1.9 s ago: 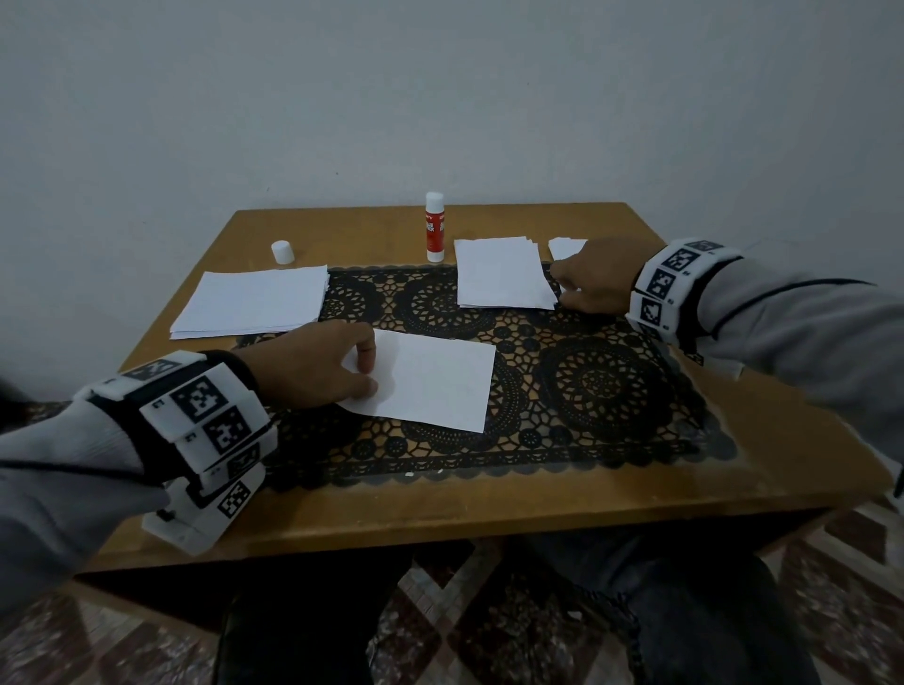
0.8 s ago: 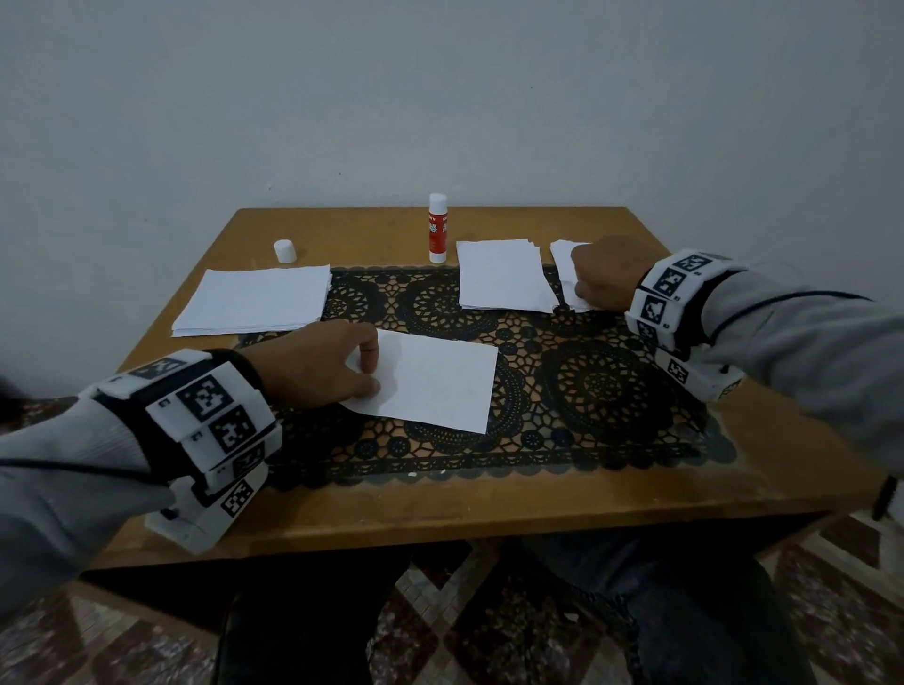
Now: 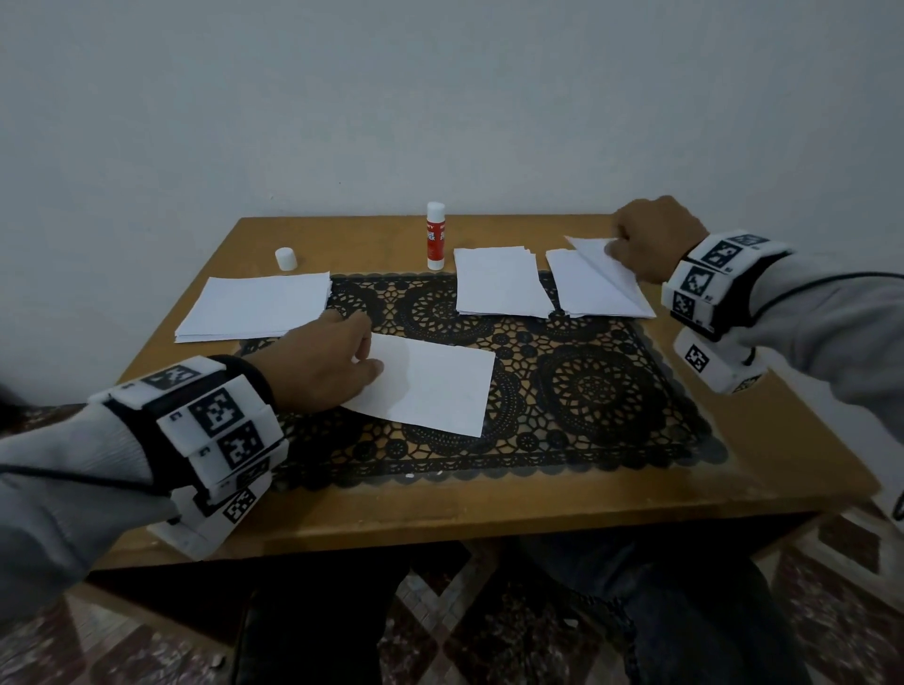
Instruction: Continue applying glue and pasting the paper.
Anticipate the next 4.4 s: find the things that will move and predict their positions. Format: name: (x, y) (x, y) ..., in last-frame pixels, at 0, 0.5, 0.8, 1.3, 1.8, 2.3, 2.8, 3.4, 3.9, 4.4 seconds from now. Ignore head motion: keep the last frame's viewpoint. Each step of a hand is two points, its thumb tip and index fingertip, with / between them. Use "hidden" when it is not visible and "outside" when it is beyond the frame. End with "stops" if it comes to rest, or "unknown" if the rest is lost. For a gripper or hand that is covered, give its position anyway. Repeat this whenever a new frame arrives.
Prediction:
white paper sheet: (607, 273) (571, 239) (440, 281) (413, 296) (417, 362) (412, 375) (410, 378) stops
left hand: (386, 358)/(367, 356) (379, 321)/(373, 313) (385, 290)/(376, 229) (357, 279)/(364, 280) (361, 331)/(358, 337) (357, 349)/(349, 349) (356, 360)/(347, 354) (359, 363)/(351, 355) (363, 363)/(352, 341) (377, 409)/(399, 340)
right hand: (612, 244)/(634, 251) (594, 219)/(596, 220) (505, 246)/(523, 248) (481, 305)/(496, 312) (484, 367)/(492, 373) (476, 382)/(488, 387) (477, 385)/(491, 387) (479, 386)/(493, 386) (475, 389)/(496, 385) (439, 424)/(476, 400)

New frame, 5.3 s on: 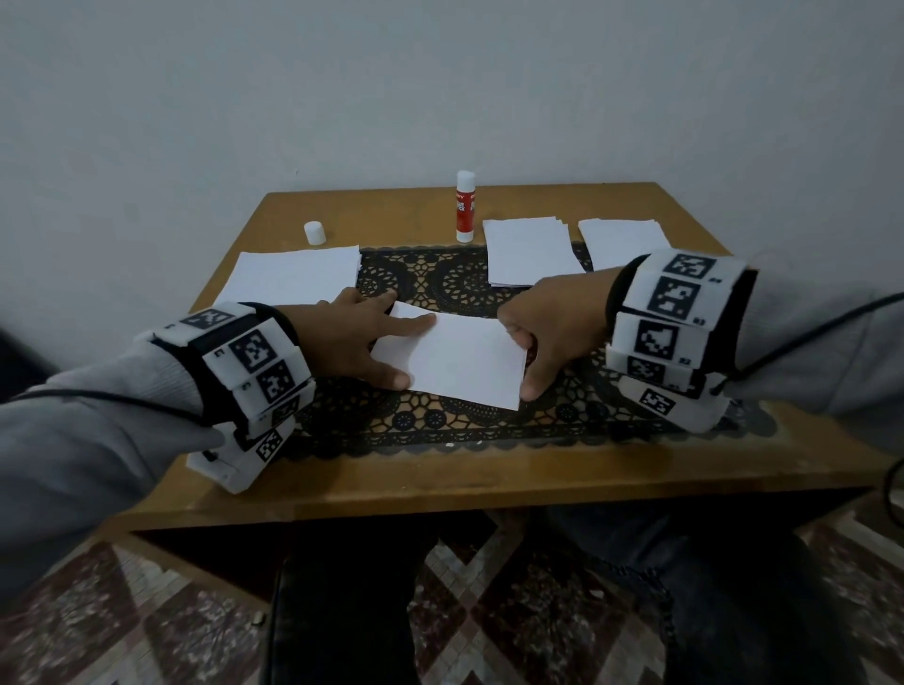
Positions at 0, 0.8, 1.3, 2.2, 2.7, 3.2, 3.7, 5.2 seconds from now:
white paper sheet: (452, 356) (457, 356) (472, 356) (457, 355) (468, 355) (468, 354) (466, 355) (387, 264)
left hand: (411, 383)/(434, 314) (437, 374)/(430, 317) (473, 378)/(456, 318) (455, 409)/(419, 341) (463, 369)/(432, 311) (458, 377)/(444, 317) (446, 354)/(438, 303) (320, 237)/(320, 236)
right hand: (511, 391)/(526, 341) (490, 388)/(498, 318) (491, 391)/(498, 319) (492, 391)/(497, 321) (493, 391)/(498, 321) (492, 391)/(497, 321) (494, 390)/(498, 319) (459, 272)/(468, 283)

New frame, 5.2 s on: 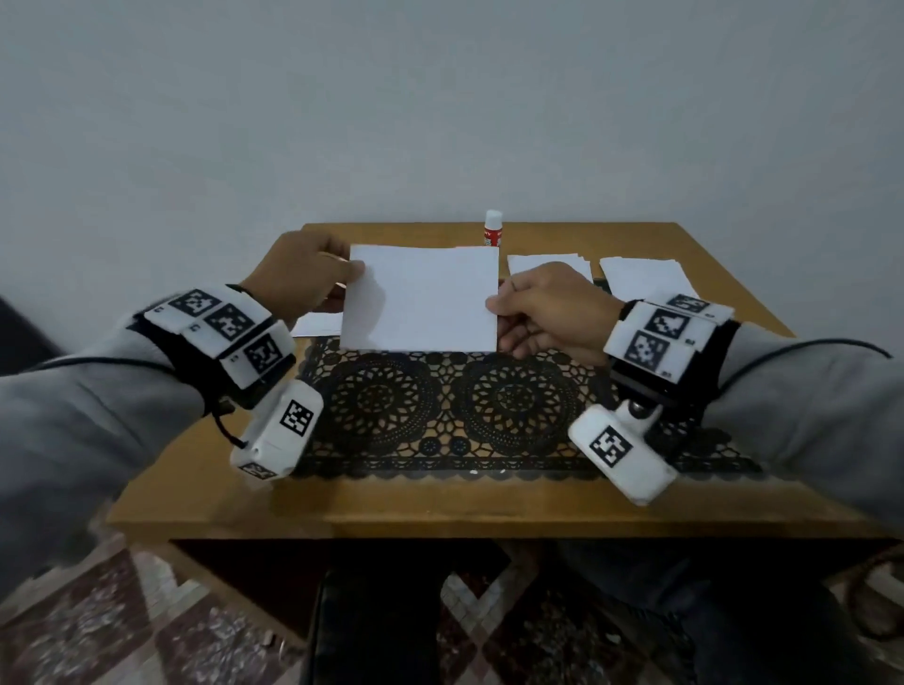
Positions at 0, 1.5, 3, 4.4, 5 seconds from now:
white paper sheet: (421, 298) (321, 298) stops
white paper sheet: (548, 264) (548, 264) (566, 286) (503, 398) (495, 389)
left hand: (358, 269)/(359, 269) (280, 302)/(274, 298) (542, 303)/(543, 279) (420, 360)/(450, 377) (405, 360)/(446, 372)
right hand: (487, 306)/(496, 317) (377, 299)/(386, 307) (622, 286)/(630, 304) (618, 304)/(591, 303) (612, 300)/(593, 294)

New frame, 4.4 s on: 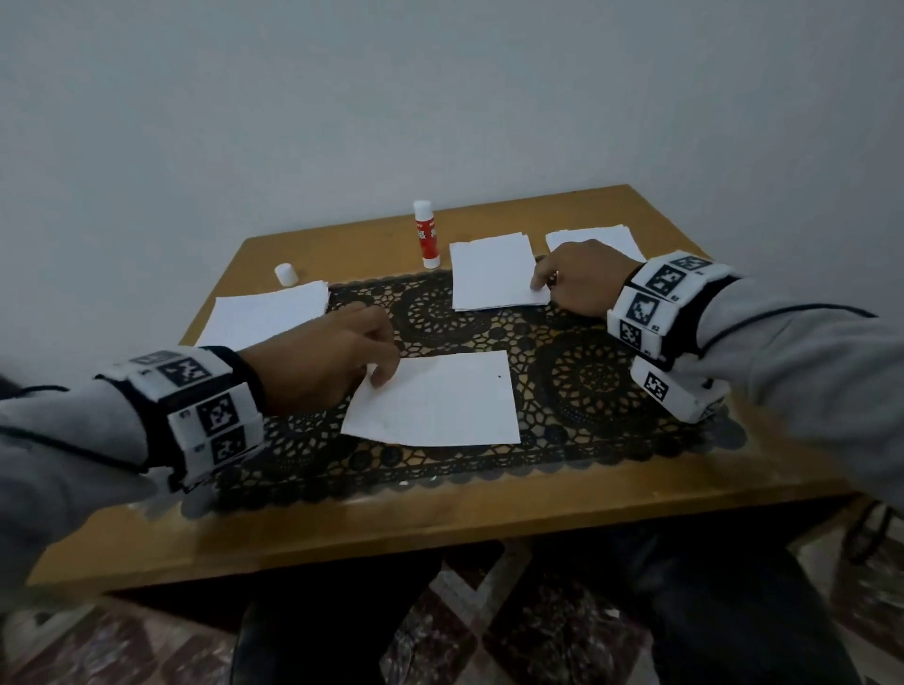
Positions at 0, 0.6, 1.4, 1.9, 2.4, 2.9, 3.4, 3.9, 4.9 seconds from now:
red and white glue stick: (427, 234) (427, 234) (428, 233) (395, 279) (363, 336) (443, 330) (498, 308) (473, 335) (517, 345)
left hand: (351, 370)/(381, 384) (334, 372)/(378, 379) (381, 418)/(439, 377) (382, 468)/(436, 380) (374, 469)/(436, 380) (378, 462)/(435, 381) (398, 408)/(451, 360) (395, 403)/(459, 359) (420, 415)/(422, 348)
right hand: (558, 282)/(533, 284) (550, 278)/(532, 274) (409, 253)/(428, 251) (393, 283)/(420, 291) (346, 335)/(366, 332) (422, 325)/(444, 323) (474, 292)/(498, 293) (452, 331)/(472, 332) (493, 318)/(515, 338)

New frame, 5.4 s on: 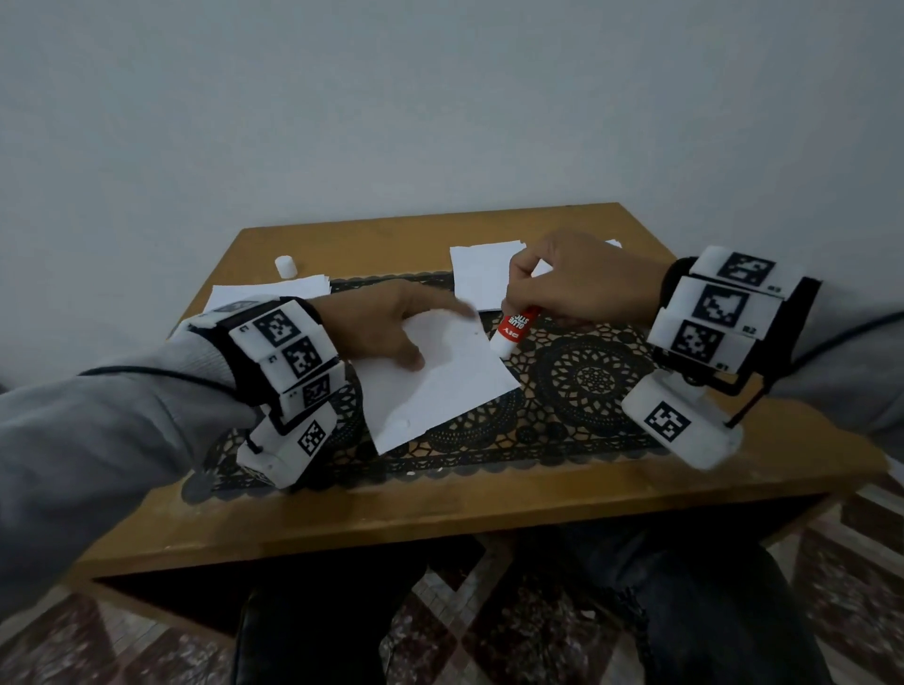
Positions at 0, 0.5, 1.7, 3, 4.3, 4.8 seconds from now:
white paper sheet: (431, 379) (405, 383) (402, 396) (397, 387) (436, 376) (438, 374)
red and white glue stick: (514, 328) (459, 324) (429, 328) (501, 345) (492, 344) (483, 370)
left hand: (418, 367)/(471, 325) (410, 395)/(418, 349) (413, 396)/(418, 347) (384, 331)/(395, 332) (408, 374)/(405, 344) (421, 389)/(429, 354)
right hand: (498, 299)/(521, 313) (447, 298)/(466, 309) (419, 315)/(435, 317) (521, 345)/(529, 330) (479, 350)/(484, 342) (471, 372)/(476, 373)

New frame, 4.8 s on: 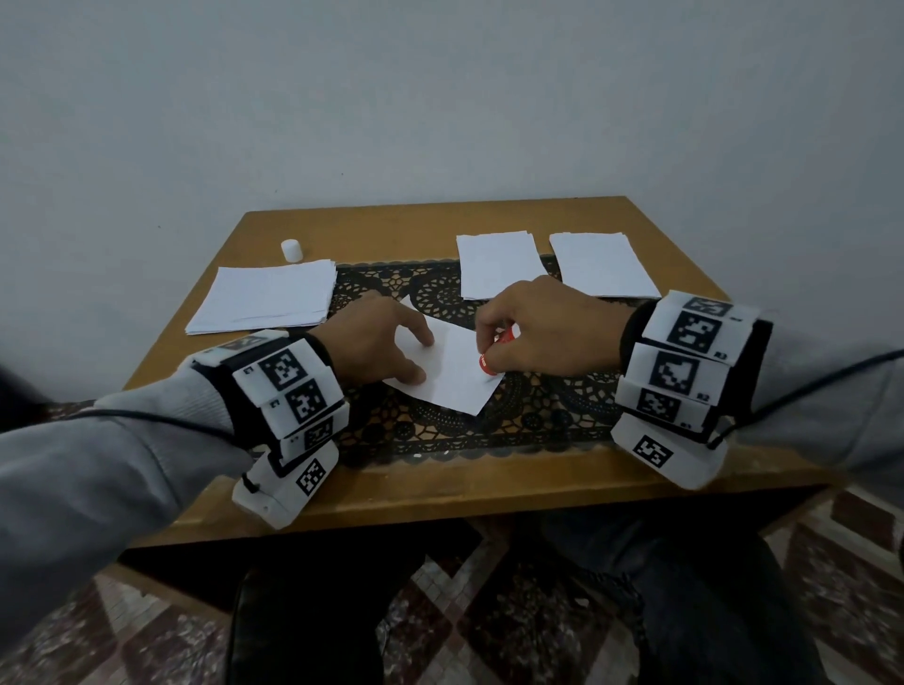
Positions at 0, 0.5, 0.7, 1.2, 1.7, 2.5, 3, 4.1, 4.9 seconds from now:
white paper sheet: (445, 360) (437, 361) (438, 361) (431, 363) (426, 364) (438, 360) stops
red and white glue stick: (496, 353) (474, 355) (499, 257) (427, 206) (389, 222) (402, 222) stops
white paper sheet: (602, 264) (602, 264) (602, 264) (602, 264) (602, 264) (602, 264) (578, 260) (572, 261) (589, 257)
left hand: (428, 374)/(436, 341) (409, 350)/(420, 336) (392, 340)/(403, 333) (392, 348)/(398, 345) (386, 347)/(391, 347) (391, 373)/(392, 353) (389, 364)/(384, 349) (386, 362)/(383, 347) (384, 363)/(385, 337)
right hand: (479, 358)/(484, 359) (483, 350)/(465, 346) (510, 273)/(493, 264) (424, 218)/(440, 198) (386, 244)/(404, 215) (569, 286)/(579, 262) (568, 294)/(581, 288) (583, 273)/(593, 277) (592, 257)/(607, 265)

